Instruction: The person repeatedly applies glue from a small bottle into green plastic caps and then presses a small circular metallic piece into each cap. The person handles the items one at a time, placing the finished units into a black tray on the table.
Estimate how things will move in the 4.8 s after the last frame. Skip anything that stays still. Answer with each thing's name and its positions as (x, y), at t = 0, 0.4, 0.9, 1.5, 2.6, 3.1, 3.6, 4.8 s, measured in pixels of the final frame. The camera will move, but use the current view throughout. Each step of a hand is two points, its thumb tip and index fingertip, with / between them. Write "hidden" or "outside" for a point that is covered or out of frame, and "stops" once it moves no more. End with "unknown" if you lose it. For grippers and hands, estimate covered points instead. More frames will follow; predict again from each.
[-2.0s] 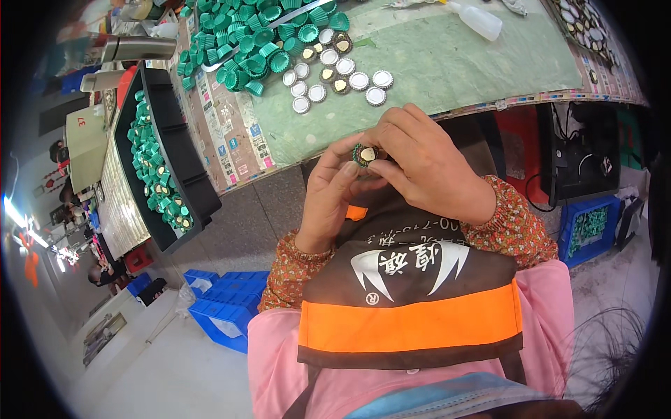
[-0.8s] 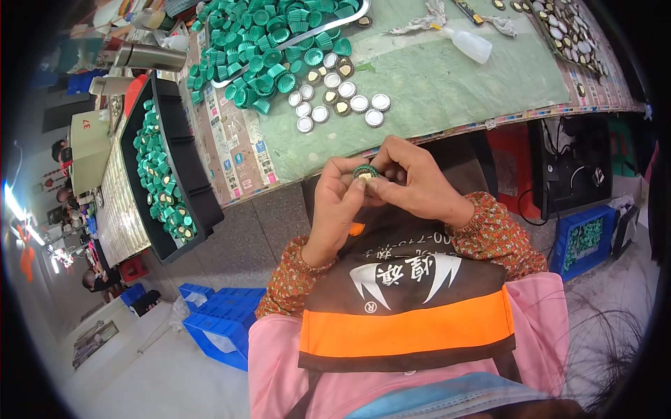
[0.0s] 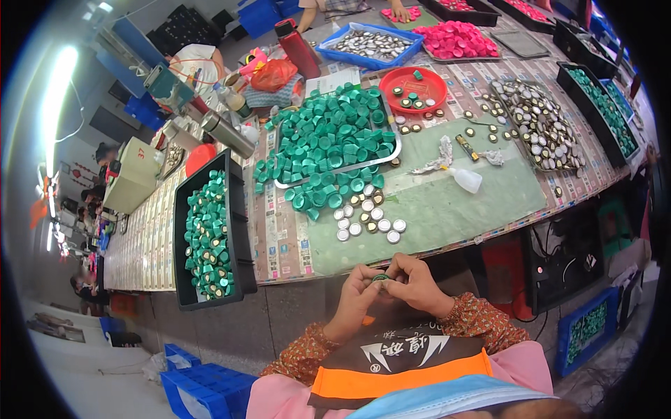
green fluted plastic cap: (382, 278) (314, 251) hidden hidden hidden hidden hidden hidden
small white glue bottle: (465, 179) (465, 179) (465, 179) (464, 181) (463, 183) (471, 179) (450, 203) (394, 254)
green fluted plastic cap: hidden hidden hidden hidden hidden (299, 221) (289, 224) (380, 273)
left hand: (379, 283)/(382, 276) (313, 255)/(313, 248) (210, 230)/(202, 220) (271, 186)/(259, 162) (302, 215)/(293, 195) (307, 221)/(301, 211) (298, 218)/(293, 211) (377, 280)/(379, 263)
right hand: (384, 284)/(394, 280) (420, 241)/(422, 230) (471, 189)/(473, 165) (466, 186)/(469, 171) (466, 188)/(467, 173) (471, 182)/(475, 169) (453, 202)/(446, 196) (385, 266)/(394, 246)

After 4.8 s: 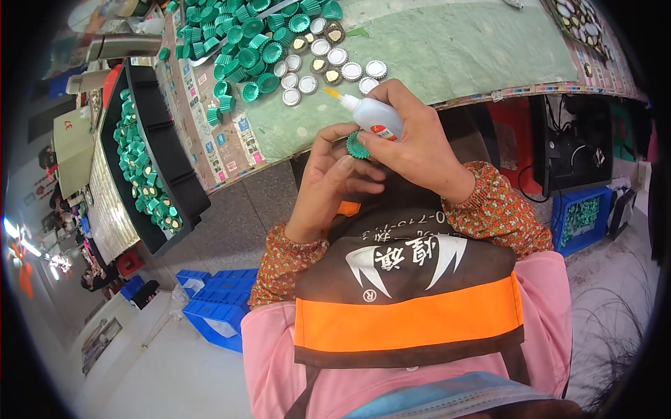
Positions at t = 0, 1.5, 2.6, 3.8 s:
small white glue bottle: (375, 116) (400, 172) (398, 168) (472, 22)
green fluted plastic cap: (358, 145) (345, 147) (347, 153) (292, 129)
left hand: (354, 157)/(353, 129) (333, 156)/(344, 124) (336, 158)/(345, 144) (312, 141)/(291, 102)
right hand: (364, 135)/(373, 103) (387, 180)/(392, 161) (390, 173)/(391, 149) (466, 28)/(467, 11)

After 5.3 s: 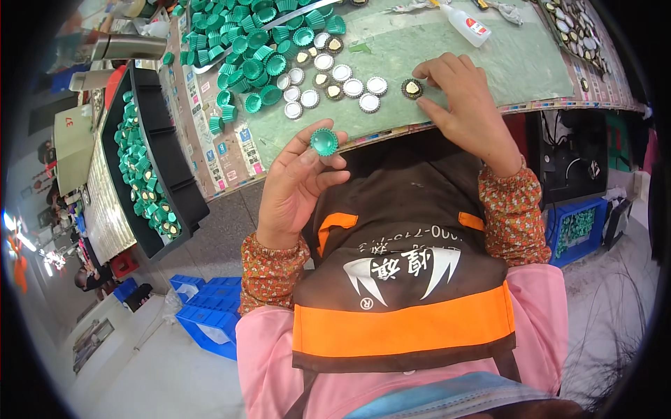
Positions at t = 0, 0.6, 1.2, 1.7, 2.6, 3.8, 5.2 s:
green fluted plastic cap: (324, 141) (342, 147) (347, 155) (343, 162) (349, 167) (350, 173) hidden
round brown and gold insert: (412, 88) (392, 121) (368, 150) (357, 165) (360, 168) (351, 177) hidden
left hand: (309, 152)/(324, 122) (327, 157)/(344, 128) (332, 160)/(350, 134) (325, 151)/(356, 141) (342, 169)/(358, 147) (350, 178)/(350, 161) (195, 136)/(194, 126)
right hand: (430, 101)/(423, 78) (402, 134)/(404, 112) (379, 163)/(381, 141) (367, 179)/(365, 154) (371, 179)/(374, 158) (360, 178)/(366, 174) (468, 35)/(475, 13)

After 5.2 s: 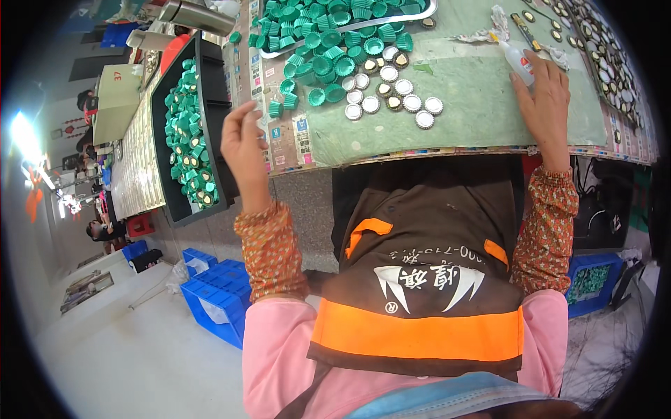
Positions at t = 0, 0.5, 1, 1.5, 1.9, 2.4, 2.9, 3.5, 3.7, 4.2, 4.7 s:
small white glue bottle: (519, 62) (515, 87) (436, 142) (429, 168) (458, 155) (456, 199) (449, 202) (447, 199) (459, 183) (496, 134) (523, 78)
green fluted plastic cap: (276, 108) (295, 111) (410, 170) (411, 194) (393, 167) (392, 165) (398, 172) (398, 173) (391, 174) (376, 166) (356, 148)
left hand: (253, 114)/(253, 106) (302, 129)/(294, 123) (400, 181)/(392, 147) (398, 182)/(410, 166) (381, 172)/(398, 148) (381, 176)/(394, 146) (390, 181)/(400, 153) (388, 179)/(400, 162) (380, 179)/(392, 167) (382, 180)/(366, 153) (366, 161)/(346, 121)
right hand: (520, 74)/(529, 53) (503, 90)/(501, 79) (411, 159)/(417, 133) (414, 187)/(416, 160) (446, 169)/(452, 133) (439, 206)/(445, 181) (431, 206)/(441, 189) (430, 202)/(439, 187) (441, 189)/(451, 167) (485, 139)/(490, 119) (516, 81)/(524, 61)

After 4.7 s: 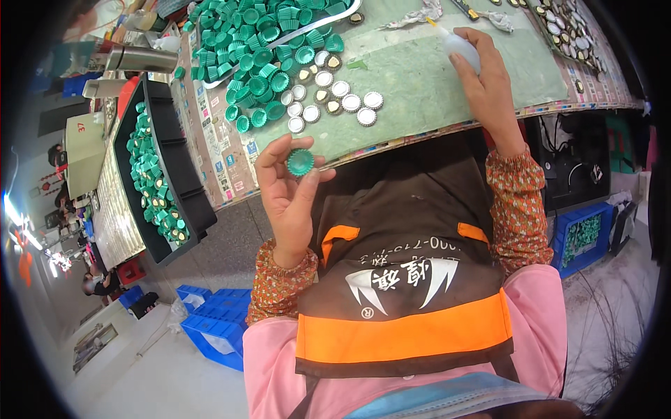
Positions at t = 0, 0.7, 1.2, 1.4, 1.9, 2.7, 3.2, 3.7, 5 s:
green fluted plastic cap: (300, 161) (311, 156) (318, 161) (325, 159) (332, 162) (341, 178) (344, 181) (344, 184) (352, 178)
round brown and gold insert: (373, 101) (372, 99) (406, 107) (406, 106) (385, 129) (350, 178) (352, 179) (350, 183) (357, 184)
left hand: (314, 171)/(286, 136) (320, 170)/(310, 133) (304, 169)/(316, 139) (311, 169)/(317, 136) (318, 170)/(339, 146) (328, 178)/(353, 161) (329, 175)/(356, 161) (334, 178)/(356, 165) (350, 185)/(358, 165)
right hand: (456, 55)/(461, 33) (386, 105)/(373, 93) (433, 101)/(421, 93) (423, 111)/(420, 94) (400, 139)/(395, 119) (370, 191)/(351, 166) (369, 193)/(364, 176) (367, 194)/(353, 171) (367, 183)/(371, 163)

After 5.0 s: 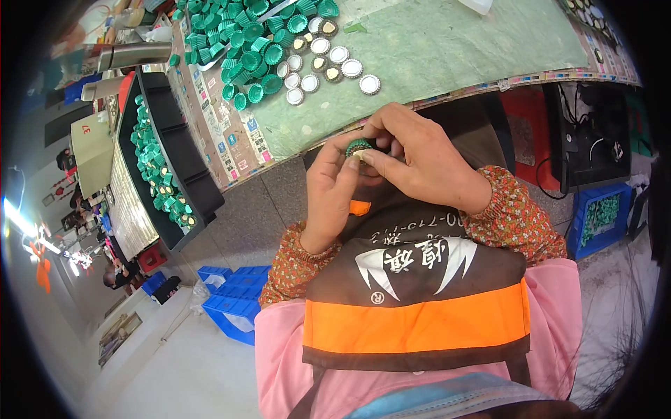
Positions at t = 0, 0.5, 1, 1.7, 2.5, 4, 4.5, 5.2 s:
small white glue bottle: (477, 4) (477, 4) (477, 4) outside (370, 102) (399, 171) (399, 170) (436, 101)
green fluted plastic cap: (240, 102) (240, 102) (240, 102) (244, 98) (352, 132) (351, 143) (354, 146) (346, 149)
left hand: (356, 156)/(364, 135) (353, 154)/(356, 136) (356, 158)/(357, 145) (239, 106)/(230, 100) (345, 131)/(343, 107) (342, 155)/(348, 118) (344, 153)/(359, 125) (332, 154)/(350, 137)
right hand: (374, 153)/(376, 131) (372, 157)/(376, 143) (368, 162)/(376, 152) (468, 2)/outside (355, 126)/(361, 102) (390, 180)/(391, 157) (391, 177)/(394, 157) (429, 105)/(433, 72)

